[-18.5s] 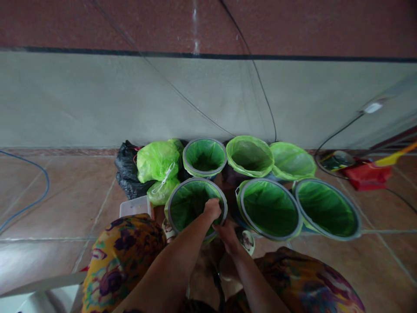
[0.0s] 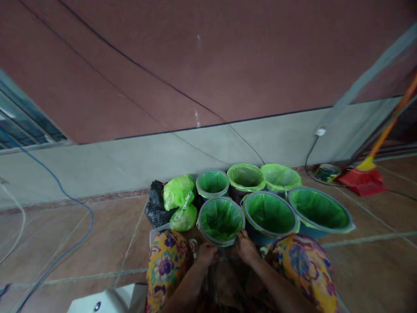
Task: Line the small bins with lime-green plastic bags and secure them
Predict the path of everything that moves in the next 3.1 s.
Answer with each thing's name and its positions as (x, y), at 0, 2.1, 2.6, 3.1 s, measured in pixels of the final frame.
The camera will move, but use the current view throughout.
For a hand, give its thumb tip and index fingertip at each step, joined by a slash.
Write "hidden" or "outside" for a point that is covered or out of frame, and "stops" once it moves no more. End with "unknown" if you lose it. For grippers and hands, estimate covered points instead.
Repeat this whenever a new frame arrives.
left hand: (218, 250)/(216, 248) (211, 233)/(220, 231) (208, 223)/(222, 219) (234, 254)/(235, 256)

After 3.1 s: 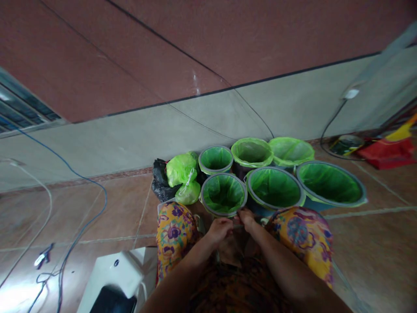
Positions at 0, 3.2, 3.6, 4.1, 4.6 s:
left hand: (234, 225)/(235, 226) (210, 212)/(211, 210) (214, 210)/(215, 210) stops

